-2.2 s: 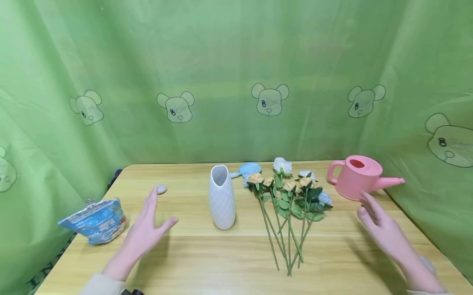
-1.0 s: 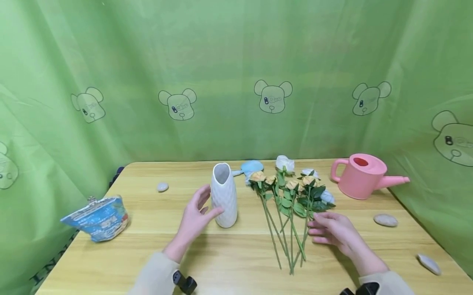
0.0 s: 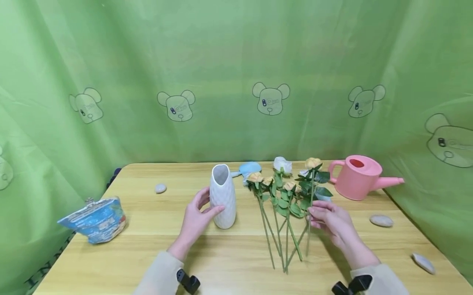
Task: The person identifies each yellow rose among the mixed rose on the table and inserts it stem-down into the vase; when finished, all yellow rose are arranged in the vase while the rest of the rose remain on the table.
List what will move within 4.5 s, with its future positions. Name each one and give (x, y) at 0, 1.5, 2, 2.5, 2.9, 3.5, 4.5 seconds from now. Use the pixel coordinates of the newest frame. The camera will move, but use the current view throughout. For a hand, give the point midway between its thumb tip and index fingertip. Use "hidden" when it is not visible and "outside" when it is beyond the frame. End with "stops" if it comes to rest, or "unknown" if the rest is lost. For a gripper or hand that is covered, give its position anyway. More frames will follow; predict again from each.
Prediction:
yellow rose: (312, 197) (239, 99) (223, 128) (218, 172) stops
right hand: (320, 204) (246, 128) (237, 158) (264, 179) (288, 188) (282, 210) (274, 212)

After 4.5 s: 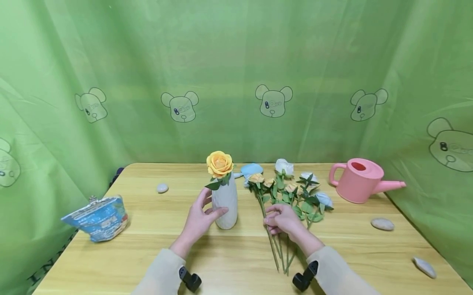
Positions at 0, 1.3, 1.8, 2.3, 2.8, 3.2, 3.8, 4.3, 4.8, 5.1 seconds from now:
yellow rose: (265, 215) (268, 146) (262, 102) (244, 97) (229, 126) (218, 149) stops
right hand: (275, 214) (277, 155) (267, 119) (250, 116) (241, 145) (250, 166) (273, 177) (288, 194) (289, 212) (287, 214)

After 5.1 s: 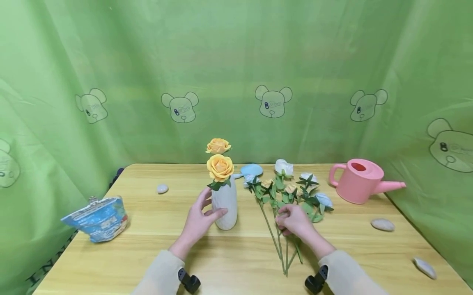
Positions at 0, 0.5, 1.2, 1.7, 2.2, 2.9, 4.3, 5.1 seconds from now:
yellow rose: (276, 216) (276, 218) (281, 210) (284, 189) (272, 154) (256, 107) (234, 148) (234, 148)
right hand: (287, 215) (285, 216) (292, 208) (293, 193) (281, 159) (261, 123) (264, 180) (302, 202)

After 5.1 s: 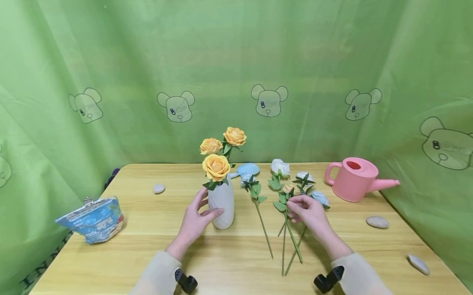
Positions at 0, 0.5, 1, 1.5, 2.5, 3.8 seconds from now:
yellow rose: (286, 217) (286, 217) (287, 217) (287, 214) (281, 196) (261, 126)
right hand: (298, 201) (299, 212) (297, 213) (299, 210) (291, 175) (269, 136)

